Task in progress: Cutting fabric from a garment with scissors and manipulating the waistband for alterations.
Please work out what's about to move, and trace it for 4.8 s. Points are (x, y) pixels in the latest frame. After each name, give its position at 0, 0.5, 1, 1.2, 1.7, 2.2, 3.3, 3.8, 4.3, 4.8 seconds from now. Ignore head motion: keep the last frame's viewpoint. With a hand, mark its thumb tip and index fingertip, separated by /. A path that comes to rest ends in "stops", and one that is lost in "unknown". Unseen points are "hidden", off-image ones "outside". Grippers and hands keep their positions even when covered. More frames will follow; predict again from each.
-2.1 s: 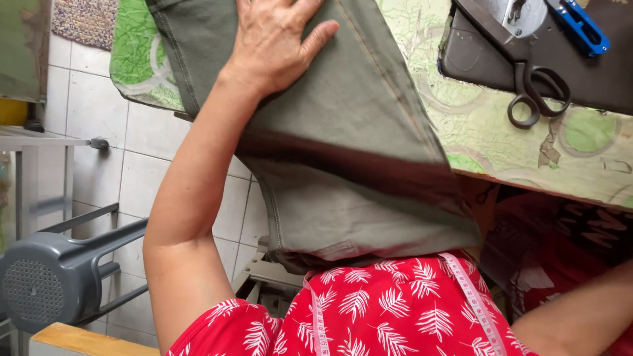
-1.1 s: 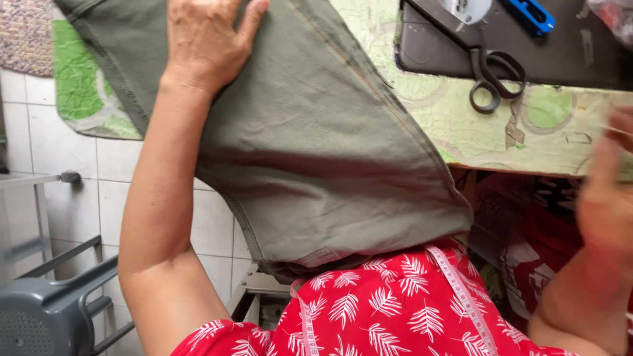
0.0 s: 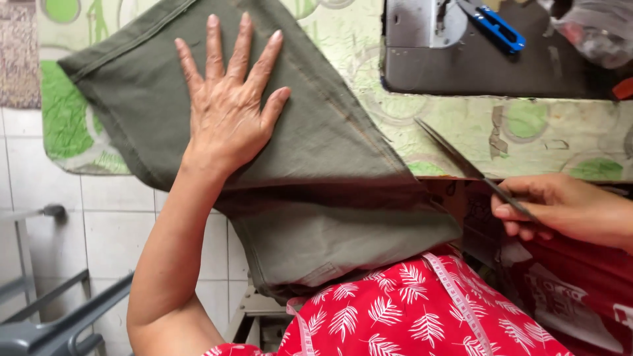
olive green trousers: (292, 153) (287, 162) (286, 162) (285, 163) (284, 164) (285, 163) (286, 184) (291, 189) (303, 199) (314, 198)
large black scissors: (483, 178) (474, 214) (427, 185) (422, 182) (422, 183) (408, 169) (404, 176) (403, 175) (392, 169) (394, 171)
left hand: (288, 91)/(280, 36) (294, 96)/(296, 52) (299, 102)/(297, 56) (299, 103)/(297, 58) (298, 103)/(296, 59) (299, 105)/(296, 58) (327, 144)/(311, 82) (333, 151)/(313, 86) (340, 162)/(306, 91) (349, 172)/(312, 101)
right hand: (495, 208)/(502, 219) (496, 247)/(519, 256) (444, 217)/(466, 227) (438, 217)/(457, 225) (440, 222)/(463, 231) (426, 206)/(446, 215) (426, 209)/(451, 221) (424, 209)/(445, 215) (412, 199)/(433, 210) (418, 198)/(441, 210)

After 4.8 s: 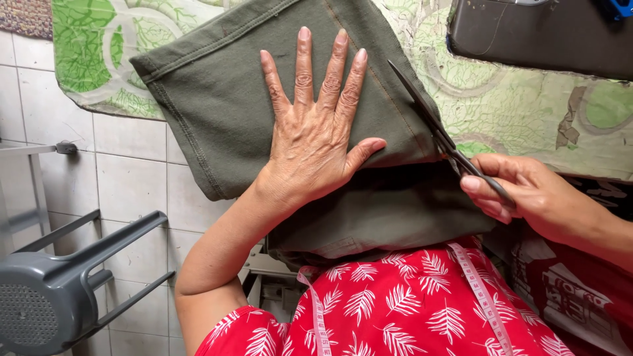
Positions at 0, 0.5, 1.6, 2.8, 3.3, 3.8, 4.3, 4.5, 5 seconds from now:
olive green trousers: (351, 168) (355, 173) (358, 154) (332, 151) (349, 158) (347, 159) (340, 163) (339, 161) (341, 166)
large black scissors: (451, 148) (449, 150) (439, 130) (443, 130) (459, 129) (443, 129) (435, 127) (433, 123) (432, 128)
left hand: (394, 144)/(366, 54) (395, 145)/(365, 57) (402, 162)/(370, 69) (352, 26)/outside (409, 14)/(396, 21) (395, 13)/(372, 29) (382, 19)/(365, 21) (386, 23)/(361, 22) (381, 26)/(361, 26)
right hand: (465, 182)/(489, 198) (456, 187)/(484, 201) (444, 163)/(473, 176) (448, 167)/(461, 179) (460, 173)/(470, 180) (441, 179)/(458, 189) (436, 177)/(453, 184) (432, 173)/(451, 182) (430, 177)/(447, 187)

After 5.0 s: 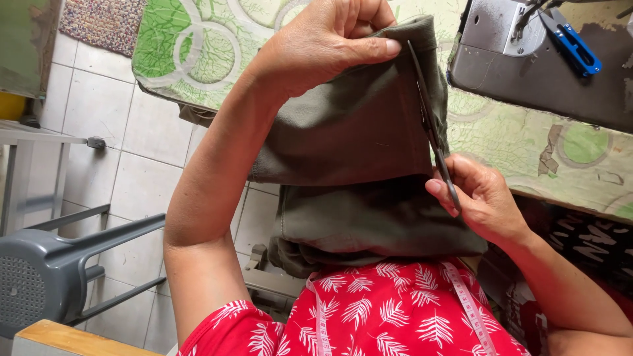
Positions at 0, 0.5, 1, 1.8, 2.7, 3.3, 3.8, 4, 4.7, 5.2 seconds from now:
olive green trousers: (356, 153) (358, 165) (369, 175) (377, 181) (382, 182) (378, 178) (383, 178) (389, 182) (378, 189) (371, 207)
large black scissors: (433, 136) (437, 130) (446, 126) (458, 131) (459, 132) (513, 122) (575, 126) (607, 127) stops
left hand: (399, 47)/(385, 46) (413, 60)/(406, 63) (434, 81)/(421, 88) (460, 102)/(440, 108) (464, 116)/(460, 117) (421, 117)/(430, 85) (401, 72)/(408, 83) (413, 90)/(419, 98) (379, 139)/(403, 135) (387, 171)/(368, 155)
right hand: (430, 183)/(444, 194) (428, 182)/(448, 195) (435, 181)/(452, 191) (438, 184)/(463, 197) (440, 192)/(457, 192) (500, 170)/(505, 170) unknown

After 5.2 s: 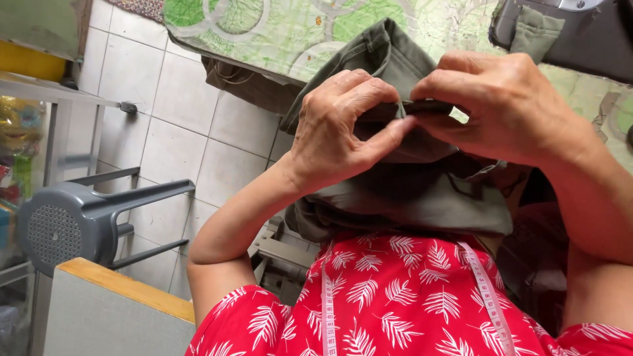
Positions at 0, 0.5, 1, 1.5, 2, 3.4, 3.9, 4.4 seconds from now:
olive green trousers: (391, 163) (405, 149) (404, 149) (405, 149) (407, 149) (422, 162) (422, 162) (406, 157)
left hand: (411, 121)/(392, 103) (403, 131)/(395, 143) (395, 136)/(391, 147) (398, 141)/(397, 148) (399, 141)/(400, 150) (435, 130)/(440, 127) (429, 122)/(425, 124) (422, 121)/(425, 126)
right hand: (422, 115)/(418, 97) (449, 96)/(435, 104) (453, 99)/(434, 104) (426, 130)/(419, 131) (456, 148)/(462, 154) (520, 130)/(533, 112) unknown

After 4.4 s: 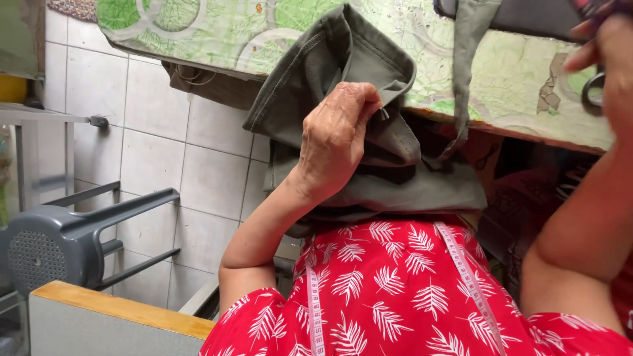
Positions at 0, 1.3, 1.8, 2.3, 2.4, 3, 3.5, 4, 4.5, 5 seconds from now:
olive green trousers: (366, 138) (371, 136) (364, 131) (367, 128) (366, 125) (373, 126) (388, 114) (389, 100) (398, 91) (375, 78)
left hand: (372, 99)/(375, 104) (370, 110)/(376, 109) (243, 58)/(308, 29) (336, 58)/(336, 27) (330, 43)/(334, 26) (316, 10)/(330, 0) (423, 36)/(426, 33) (419, 46)/(421, 22) (436, 8)/(423, 21) (421, 69)/(426, 54)
right hand: (613, 30)/(597, 27) (430, 94)/(439, 78) (513, 41)/(503, 16) (451, 80)/(467, 60) (451, 72)/(477, 44) (464, 62)/(469, 37) (459, 56)/(465, 37) (462, 56)/(463, 29) (463, 53)/(463, 47) (465, 56)/(461, 42)

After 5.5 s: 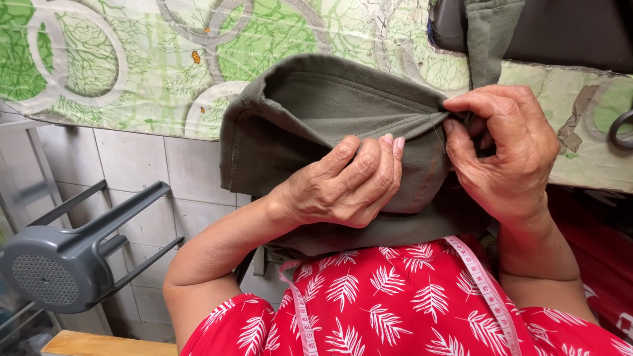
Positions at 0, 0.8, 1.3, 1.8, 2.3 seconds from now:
olive green trousers: (341, 148) (338, 144) (338, 148) (343, 150) (371, 164)
left hand: (398, 157)/(401, 144) (395, 162)/(403, 143) (395, 164)/(402, 144) (397, 163)/(403, 145) (394, 105)/(382, 101)
right hand: (454, 108)/(453, 103) (457, 111)/(455, 105) (458, 112)/(458, 100) (460, 111)/(459, 98) (473, 97)/(476, 93)

